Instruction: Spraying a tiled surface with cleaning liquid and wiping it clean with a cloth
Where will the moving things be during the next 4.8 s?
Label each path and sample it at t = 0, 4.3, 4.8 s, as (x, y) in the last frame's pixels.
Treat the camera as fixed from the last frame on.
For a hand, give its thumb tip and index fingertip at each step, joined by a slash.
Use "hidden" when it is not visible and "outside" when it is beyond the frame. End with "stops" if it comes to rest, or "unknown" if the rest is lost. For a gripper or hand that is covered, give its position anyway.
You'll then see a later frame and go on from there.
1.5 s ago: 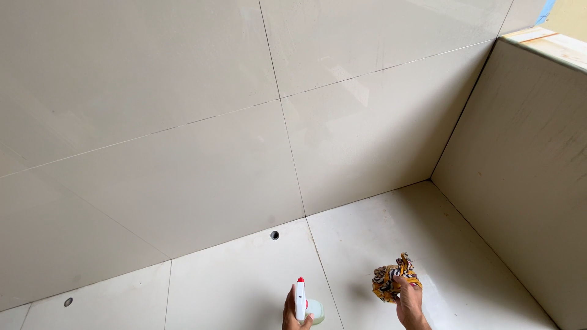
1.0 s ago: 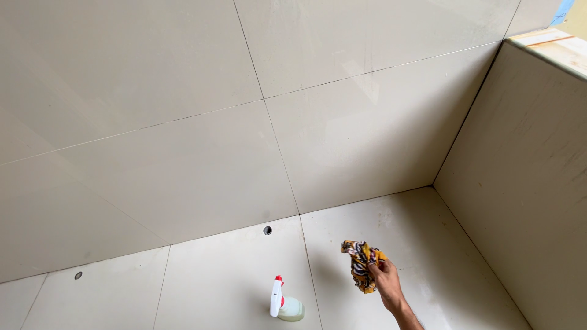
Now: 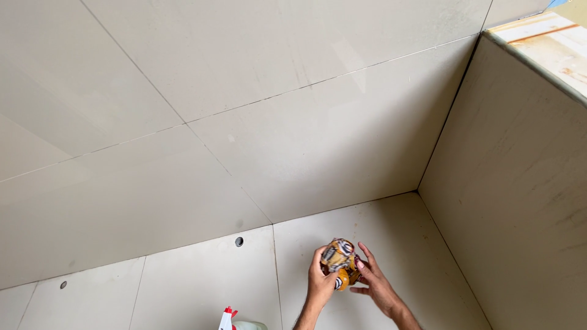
yellow patterned cloth: (340, 261) (362, 200) (370, 189)
right hand: (358, 262)/(357, 245) (360, 192)/(370, 200) (365, 193)/(383, 184)

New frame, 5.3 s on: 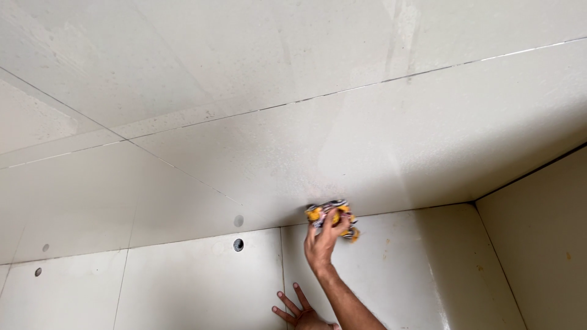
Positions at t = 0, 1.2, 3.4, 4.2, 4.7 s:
yellow patterned cloth: (331, 215) (305, 213) (424, 185) (414, 205) (387, 278)
right hand: (317, 222)/(337, 206) (306, 215)/(311, 212) (406, 191)/(424, 181) (416, 218)/(422, 199) (405, 280)/(406, 262)

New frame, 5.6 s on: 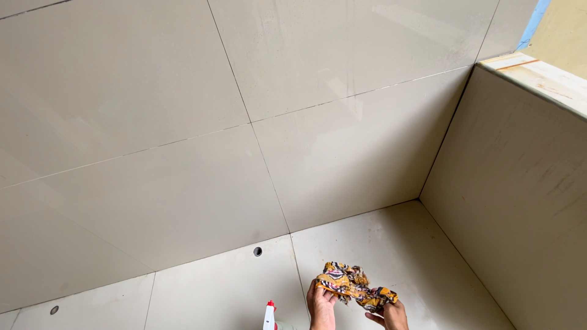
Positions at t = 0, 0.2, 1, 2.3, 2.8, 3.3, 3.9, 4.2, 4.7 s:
yellow patterned cloth: (353, 284) (346, 284) (340, 291) (423, 151) (350, 168) (381, 163) (363, 167) (288, 190) (312, 176)
left hand: (322, 281)/(327, 281) (313, 281)/(317, 275) (322, 285)/(326, 270) (268, 170)/(245, 191) (268, 170)/(243, 191) (269, 173)/(243, 193) (267, 187)/(242, 202) (268, 185)/(243, 201) (251, 178)/(222, 198)
right hand: (384, 305)/(373, 292) (384, 306)/(378, 298) (343, 296)/(340, 289) (431, 148)/(438, 147) (347, 174)/(350, 167) (379, 163)/(384, 164) (360, 167)/(367, 166) (283, 198)/(284, 191) (306, 185)/(312, 178)

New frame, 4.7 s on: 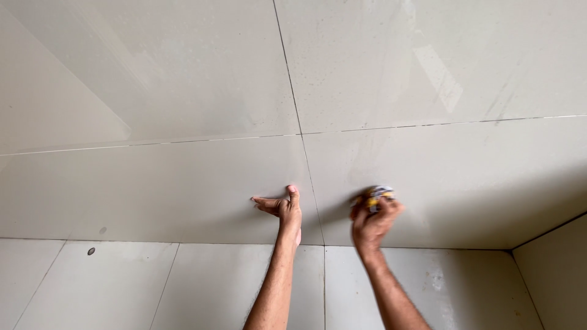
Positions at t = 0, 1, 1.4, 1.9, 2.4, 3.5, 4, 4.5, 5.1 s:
yellow patterned cloth: (375, 198) (330, 200) (326, 185) (310, 151) (494, 151) (326, 157) (331, 183) (432, 178) (391, 196)
right hand: (364, 206)/(375, 201) (320, 202)/(319, 200) (311, 198)/(314, 190) (294, 164)/(296, 152) (481, 161)/(513, 149) (324, 164)/(330, 149) (329, 186)/(331, 182) (428, 176)/(439, 171) (387, 195)/(392, 191)

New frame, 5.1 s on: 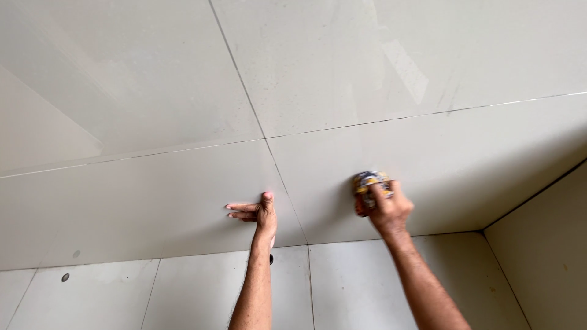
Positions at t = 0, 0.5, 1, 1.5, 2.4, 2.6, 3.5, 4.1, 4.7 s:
yellow patterned cloth: (371, 190) (479, 182) (433, 176) (508, 169) (500, 200) (458, 219) (541, 159) (526, 155) (544, 143)
right hand: (366, 189)/(370, 185) (471, 186)/(501, 176) (420, 177)/(446, 174) (495, 175)/(519, 167) (515, 201)/(533, 199) (484, 214)/(489, 220) (563, 156)/(578, 155) (512, 159)/(556, 135) (521, 149)/(563, 124)

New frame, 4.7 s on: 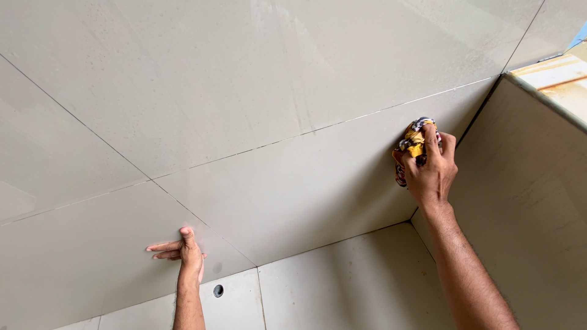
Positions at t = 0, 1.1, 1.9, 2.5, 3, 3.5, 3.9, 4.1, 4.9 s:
yellow patterned cloth: (414, 147) (434, 162) (272, 172) (273, 140) (345, 124) (153, 182) (372, 118) (380, 119) (449, 119)
left hand: (182, 223)/(152, 247) (181, 222)/(150, 247) (181, 226)/(151, 249) (193, 228)/(163, 248) (198, 224)/(162, 247) (206, 221)/(172, 242) (183, 226)/(157, 247) (181, 226)/(156, 246) (179, 223)/(147, 249)
right hand: (400, 153)/(422, 128) (436, 173)/(455, 150) (267, 177)/(258, 172) (270, 154)/(279, 131) (339, 123)/(340, 112) (132, 192)/(116, 188) (376, 111)/(382, 102) (385, 114)/(395, 101) (451, 127)/(481, 97)

